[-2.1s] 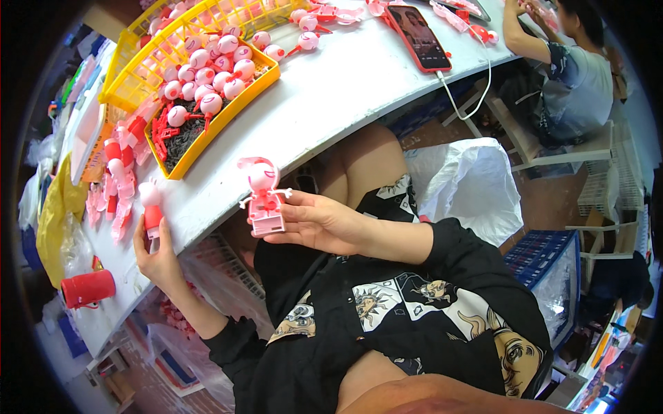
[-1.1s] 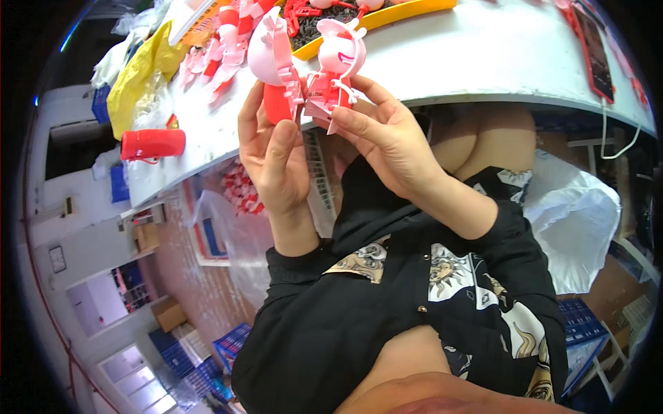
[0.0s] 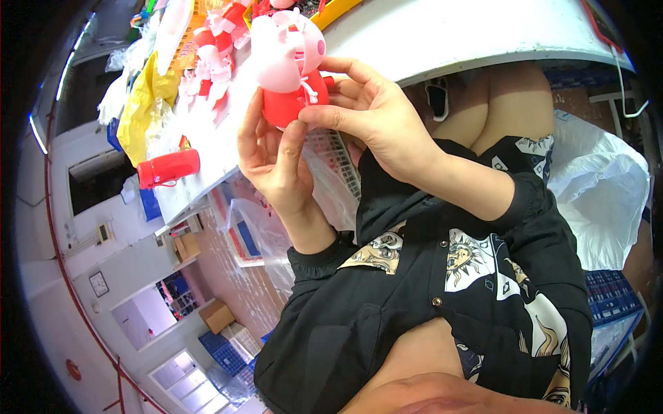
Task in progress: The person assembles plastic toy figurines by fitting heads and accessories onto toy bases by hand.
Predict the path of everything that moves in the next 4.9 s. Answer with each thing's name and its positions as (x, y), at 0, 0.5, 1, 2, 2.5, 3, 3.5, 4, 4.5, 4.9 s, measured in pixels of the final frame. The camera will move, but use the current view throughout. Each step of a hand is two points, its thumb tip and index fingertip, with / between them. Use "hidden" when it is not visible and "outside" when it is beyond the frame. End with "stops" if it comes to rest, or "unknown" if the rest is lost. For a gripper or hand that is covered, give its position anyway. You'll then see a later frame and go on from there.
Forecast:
pink and red pig toy front half with face and arms: (309, 70) (310, 69) (308, 69) (313, 67) (314, 62) (315, 70) (326, 84) (399, 197) (412, 228) (417, 231)
pink and red pig toy back shell: (278, 79) (278, 76) (274, 72) (270, 72) (277, 71) (282, 71) (299, 84) (388, 186) (408, 218) (415, 222)
left hand: (288, 126)/(247, 92) (296, 119)/(249, 91) (283, 113)/(246, 84) (273, 132)/(246, 87) (287, 124)/(246, 88) (275, 130)/(259, 86) (324, 112)/(277, 81) (391, 213)/(380, 175) (406, 241)/(402, 209) (414, 243)/(409, 216)
right hand: (308, 116)/(309, 66) (307, 114)/(305, 70) (309, 110)/(299, 72) (304, 133)/(315, 67) (310, 125)/(313, 64) (316, 118)/(315, 69) (300, 128)/(316, 90) (406, 221)/(386, 155) (421, 234)/(417, 210) (426, 236)/(422, 217)

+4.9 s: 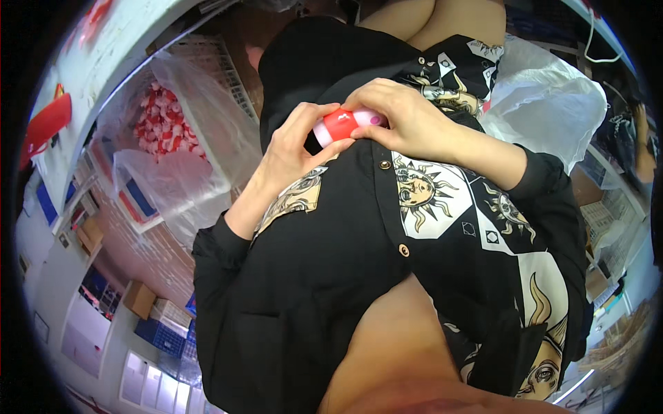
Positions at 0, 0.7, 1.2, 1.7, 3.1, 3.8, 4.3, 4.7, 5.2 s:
pink and red pig toy front half with face and arms: (349, 126) (352, 72) (329, 98) (322, 131) hidden (307, 100) (360, 51) (437, 26) (427, 44)
pink and red pig toy back shell: (345, 115) (335, 113) (327, 111) (325, 144) (318, 149) (314, 113) (355, 62) (428, 32) (420, 50)
left hand: (345, 143)/(337, 107) (348, 90)/(347, 71) (318, 114)/(308, 69) (318, 154)/(311, 120) (323, 142)/(315, 130) (307, 127)/(296, 92) (353, 62)/(344, 33) (442, 53)/(438, 35) (436, 70)/(426, 51)
right hand: (361, 131)/(354, 108) (365, 33)/(346, 32) (337, 111)/(340, 93) (344, 158)/(323, 112) (302, 120)/(298, 114) (339, 111)/(319, 68) (378, 33)/(375, 28) (476, 16)/(453, 25) (460, 29)/(442, 39)

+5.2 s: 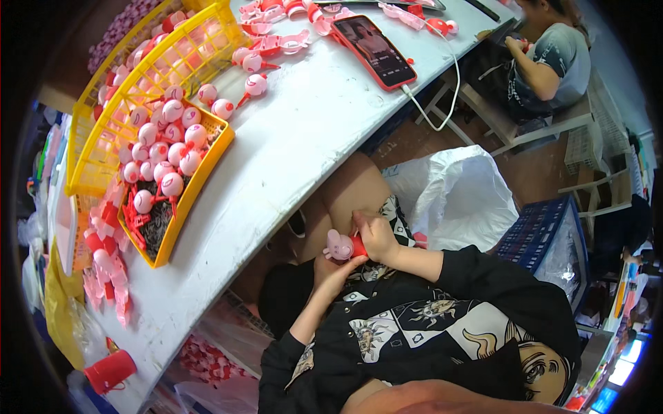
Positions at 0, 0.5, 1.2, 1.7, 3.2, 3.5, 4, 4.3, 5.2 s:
pink and red pig toy front half with face and arms: (347, 244) (343, 238) (352, 252) (322, 235) (254, 271) (75, 144) hidden hidden hidden
pink and red pig toy back shell: (346, 254) (342, 246) (354, 262) (327, 250) (246, 259) (70, 137) hidden hidden hidden
left hand: (365, 258)/(352, 247) (362, 251)/(346, 236) (366, 268)/(347, 243) (319, 273)/(292, 247) (275, 280)/(249, 244) (60, 161)/(77, 139) (189, 274)/(175, 251) (179, 287)/(163, 271) (175, 284)/(160, 272)
right hand: (356, 216)/(353, 229) (352, 209)/(353, 222) (370, 211)/(353, 233) (336, 273)/(300, 212) (287, 276)/(263, 229) (240, 205)/(221, 166) (491, 245)/(380, 293) (591, 251)/(540, 372) (265, 69)/(267, 48)

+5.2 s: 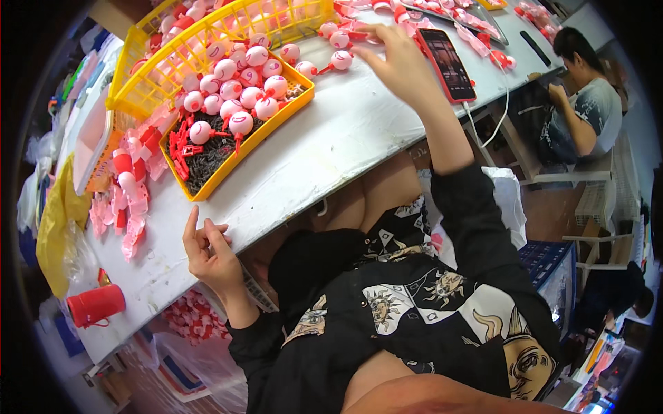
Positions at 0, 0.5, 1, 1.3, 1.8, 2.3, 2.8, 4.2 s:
pink toy shell with round face opening: (365, 32) (366, 26) (319, 213) (313, 197) (302, 155) (290, 130) stops
left hand: (207, 224)/(194, 208) (205, 228)/(192, 212) (300, 234)/(284, 200) (294, 228)/(287, 215) (268, 189)/(250, 179) (256, 180)/(256, 194) (259, 180)/(256, 195) unknown
right hand: (357, 50)/(361, 32) (379, 47)/(383, 40) (358, 217)/(348, 208) (348, 204)/(324, 173) (321, 143)/(288, 147) (309, 123)/(278, 130) (316, 126)/(285, 132) (315, 126)/(288, 134)

